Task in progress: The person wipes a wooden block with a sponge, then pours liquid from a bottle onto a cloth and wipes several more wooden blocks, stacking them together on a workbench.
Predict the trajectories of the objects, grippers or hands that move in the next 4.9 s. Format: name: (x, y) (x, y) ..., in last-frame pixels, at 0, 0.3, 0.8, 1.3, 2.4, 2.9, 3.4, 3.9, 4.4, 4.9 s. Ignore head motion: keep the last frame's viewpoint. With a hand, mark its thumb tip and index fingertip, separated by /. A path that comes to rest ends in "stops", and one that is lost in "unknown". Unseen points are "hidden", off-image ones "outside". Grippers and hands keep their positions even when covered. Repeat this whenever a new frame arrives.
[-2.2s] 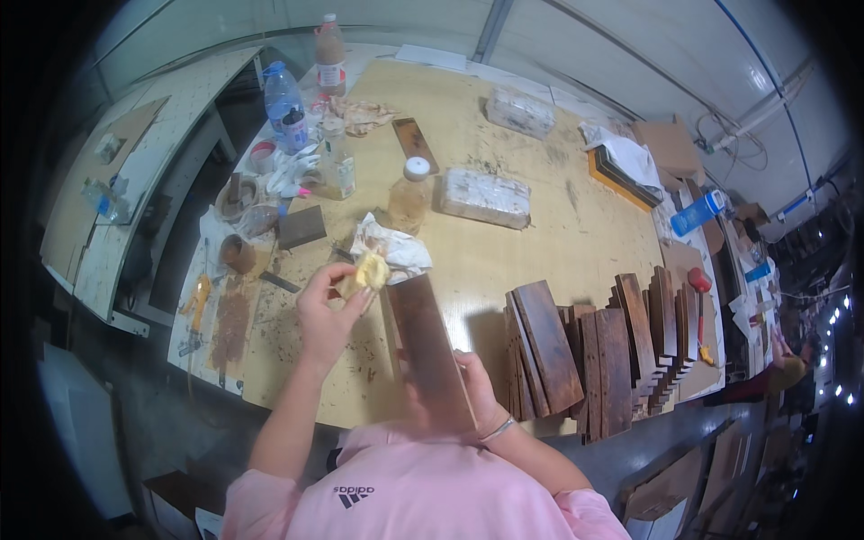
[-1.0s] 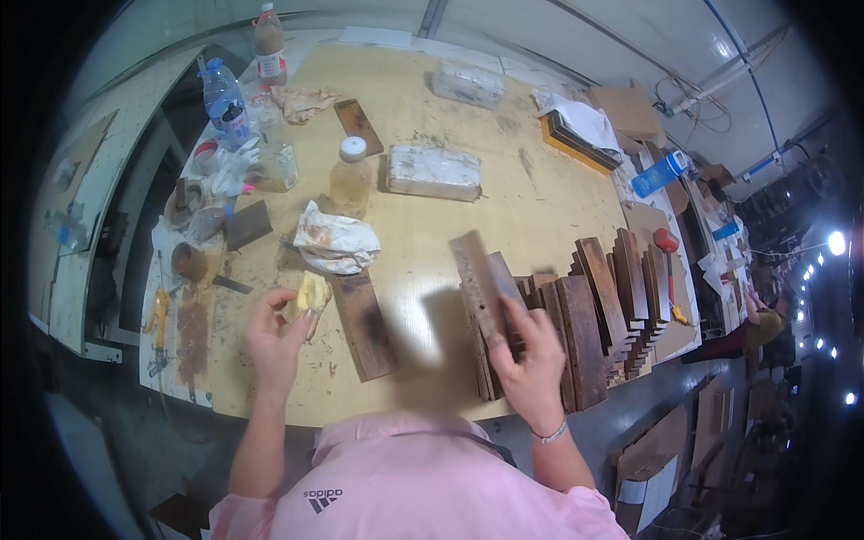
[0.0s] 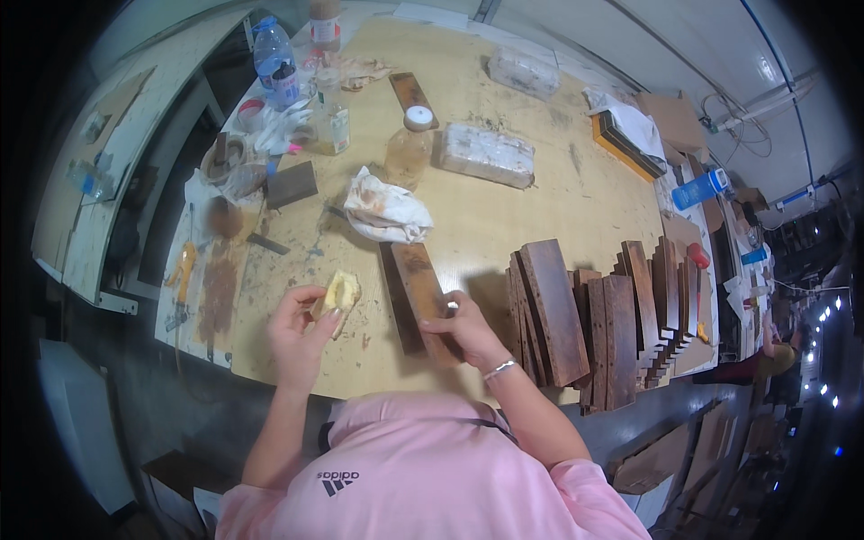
yellow sponge: (342, 292) (442, 372) (361, 258) (339, 238) (327, 246) (349, 256) (346, 295) (379, 261) (351, 224) (338, 230)
brown wooden plank: (427, 304) (430, 294) (418, 317) (430, 304) (529, 276) (560, 308) stops
brown wooden plank: (400, 304) (400, 304) (400, 304) (400, 304) (400, 304) (403, 295) (426, 306) (418, 304) (409, 322) (411, 321)
left hand: (336, 315)/(324, 293) (422, 379)/(423, 358) (354, 277)/(343, 255) (335, 258)/(325, 241) (320, 265)/(309, 251) (342, 270)/(332, 257) (339, 312)/(329, 298) (370, 286)/(356, 262) (348, 247)/(332, 227) (336, 254)/(323, 235)
right hand: (423, 320)/(434, 304) (438, 310)/(441, 298) (436, 340)/(433, 314) (447, 315)/(437, 301) (528, 326)/(555, 296) (407, 322)/(427, 291) (436, 310)/(424, 304) (437, 296)/(418, 296) (437, 344)/(432, 302) (442, 345)/(440, 302)

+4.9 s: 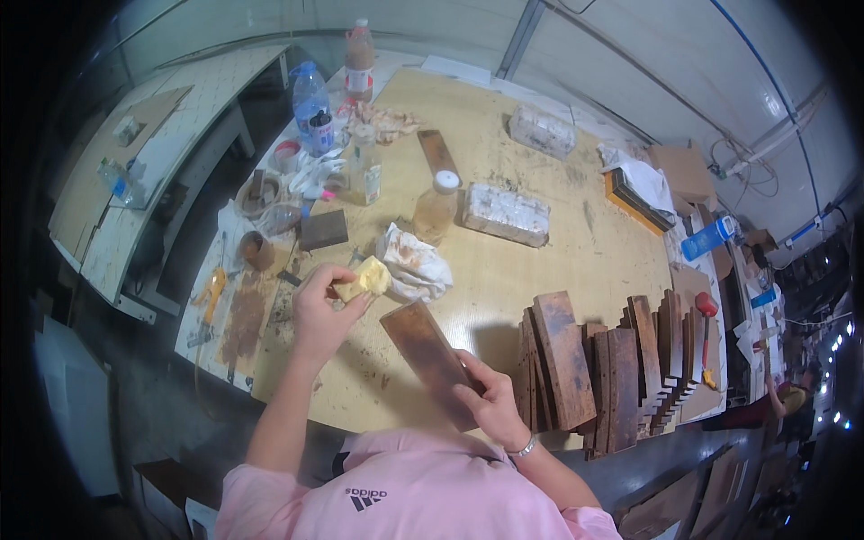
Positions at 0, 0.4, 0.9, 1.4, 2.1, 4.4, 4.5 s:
yellow sponge: (369, 278) (399, 303) (393, 302) (445, 391) (474, 391) (319, 270) (319, 270)
brown wooden plank: (431, 364) (442, 355) (452, 352) (478, 318) (446, 338) (566, 353) (566, 353)
stained white cloth: (416, 263) (416, 263) (416, 263) (416, 263) (416, 263) (460, 334) (461, 329)
left hand: (365, 300)/(354, 282) (382, 322)/(379, 297) (370, 314)/(379, 294) (420, 397)/(434, 385) (451, 397)/(459, 379) (445, 334)/(434, 321) (443, 334)/(433, 320)
right hand: (456, 388)/(456, 349) (462, 386)/(465, 349) (470, 379)/(476, 345) (477, 336)/(490, 327) (480, 339)/(426, 353) (507, 435)/(514, 400) (495, 431)/(507, 389)

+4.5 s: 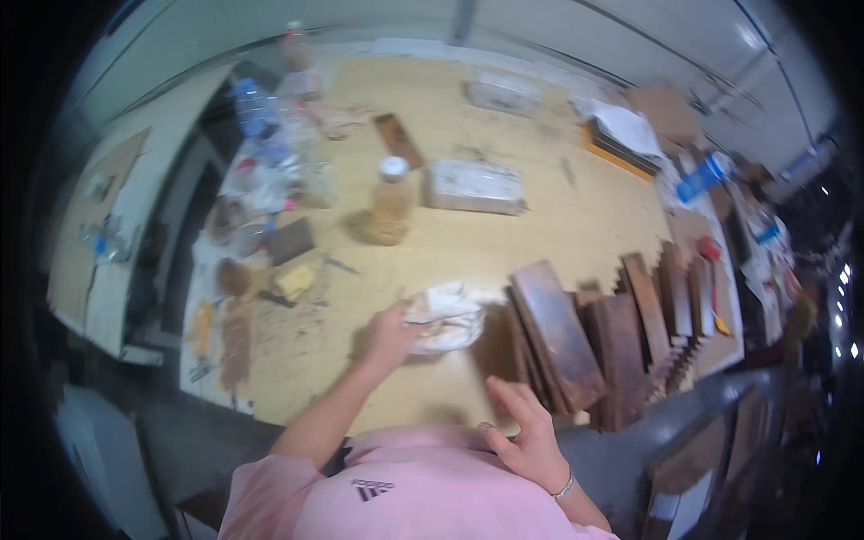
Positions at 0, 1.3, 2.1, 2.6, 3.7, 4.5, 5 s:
stained white cloth: (445, 319) (460, 442) (470, 462) (465, 468) (474, 464) stops
yellow air blow gun: (201, 328) (217, 389) (429, 448) (450, 406) (365, 376) (414, 357) (441, 405)
left hand: (430, 325)/(419, 311) (231, 382)/(215, 368) (423, 443)/(401, 444) (442, 404)/(420, 402) (370, 371)/(356, 380) (412, 355)/(391, 358) (432, 399)/(408, 396)
right hand: (490, 426)/(497, 381) (467, 446)/(464, 431) (474, 456)/(470, 444) (471, 465)/(469, 450) (478, 462)/(474, 447) stops

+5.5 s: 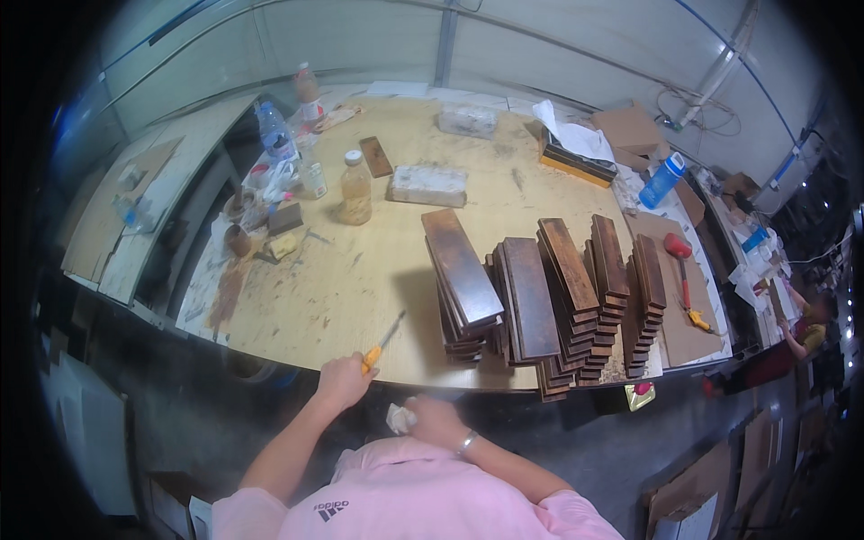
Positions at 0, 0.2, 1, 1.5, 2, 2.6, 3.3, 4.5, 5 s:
stained white cloth: (401, 418) (402, 417) (391, 409) (362, 398) (319, 343) (320, 301) (354, 281) stops
yellow air blow gun: (371, 358) (365, 399) (304, 413) (220, 366) (192, 262) (208, 261) (214, 268) stops
stack of brown wooden planks: (495, 296) (495, 296) (495, 296) (495, 296) (495, 296) (495, 296) (495, 296) (450, 305) (440, 301)
left hand: (376, 373)/(358, 370) (366, 413)/(348, 408) (315, 424)/(300, 423) (237, 372)/(219, 375) (204, 272)/(190, 276) (210, 260)/(207, 255) (354, 297)/(358, 265) (425, 280)/(444, 290) (415, 281)/(435, 291)
right hand: (410, 424)/(409, 412) (411, 424)/(410, 410) (401, 419)/(400, 402) (382, 410)/(377, 392) (333, 366)/(336, 341) (325, 326)/(337, 308) (541, 407)/(541, 401) (487, 313)/(474, 313) (478, 309)/(471, 307)

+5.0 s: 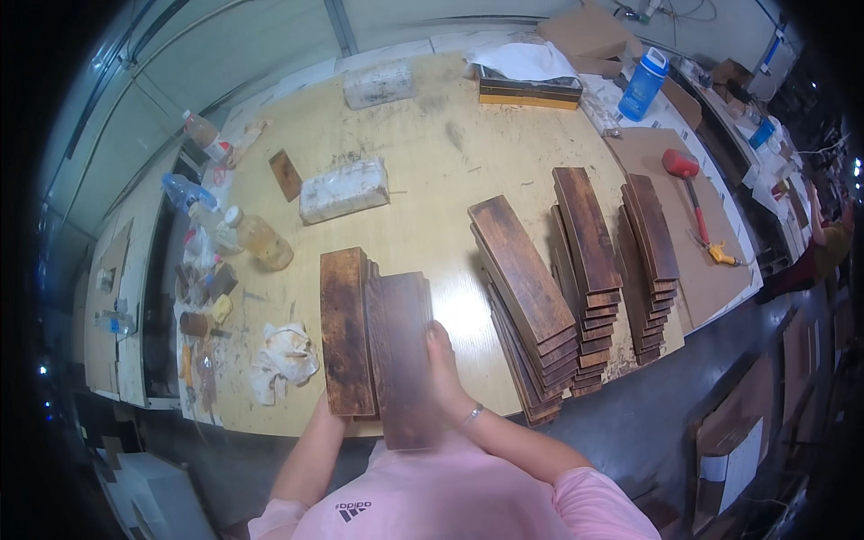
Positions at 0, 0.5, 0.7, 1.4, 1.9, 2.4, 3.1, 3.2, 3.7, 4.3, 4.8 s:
stack of brown wooden planks: (378, 346) (372, 352) (377, 350) (377, 351) (392, 351) (414, 351) (410, 346) (412, 342) (404, 338) (414, 330) (428, 347)
left hand: (352, 321)/(380, 321) (334, 325)/(366, 325) (341, 322)/(373, 322) (295, 256)/(339, 253) (402, 246)/(423, 279) (411, 278)/(423, 305) (334, 291)/(361, 296) (338, 323)/(367, 327) (346, 321)/(371, 336) (310, 391)/(332, 371) (311, 362)/(347, 351)
right hand: (429, 336)/(429, 323) (441, 347)/(444, 326) (427, 333)/(430, 314) (455, 356)/(457, 337) (460, 414)/(428, 398) (455, 416)/(436, 394) (478, 372)/(476, 362) (464, 351)/(459, 343) (420, 388)/(416, 368) (462, 289)/(450, 291) (485, 338)/(471, 337)

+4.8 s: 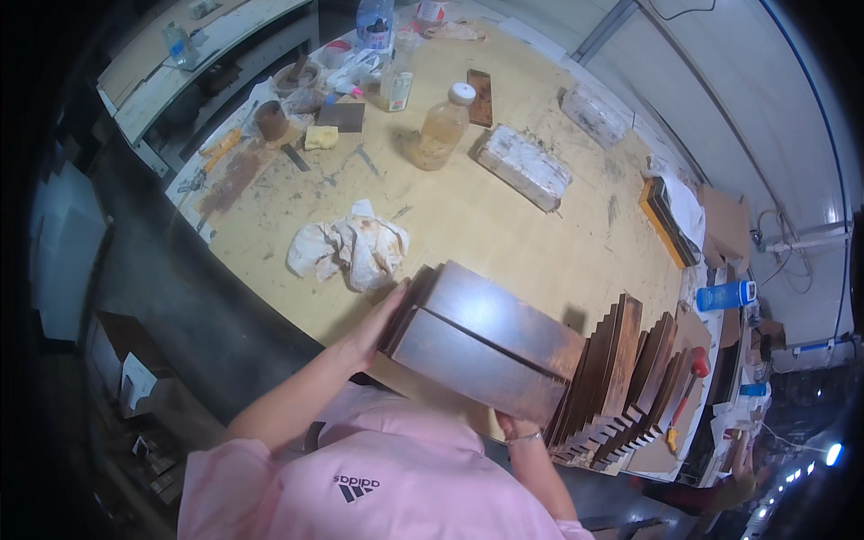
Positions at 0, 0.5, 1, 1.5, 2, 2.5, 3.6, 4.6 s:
stained white cloth: (350, 248) (350, 248) (350, 248) (353, 251) (384, 281) (395, 244) (418, 178) (393, 222)
left hand: (404, 282)/(427, 294) (425, 255)/(433, 253) (429, 268)/(453, 245) (374, 261)/(391, 227) (365, 291)/(391, 271) (354, 250)/(362, 203) (382, 218)/(376, 208) (378, 201)/(394, 202)
right hand: (526, 371)/(512, 360) (584, 380)/(558, 362) (599, 368)/(563, 360) (583, 348)/(580, 339) (571, 340)/(576, 329) (407, 246)/(405, 216) (445, 131)/(440, 136) (461, 195)/(465, 187)

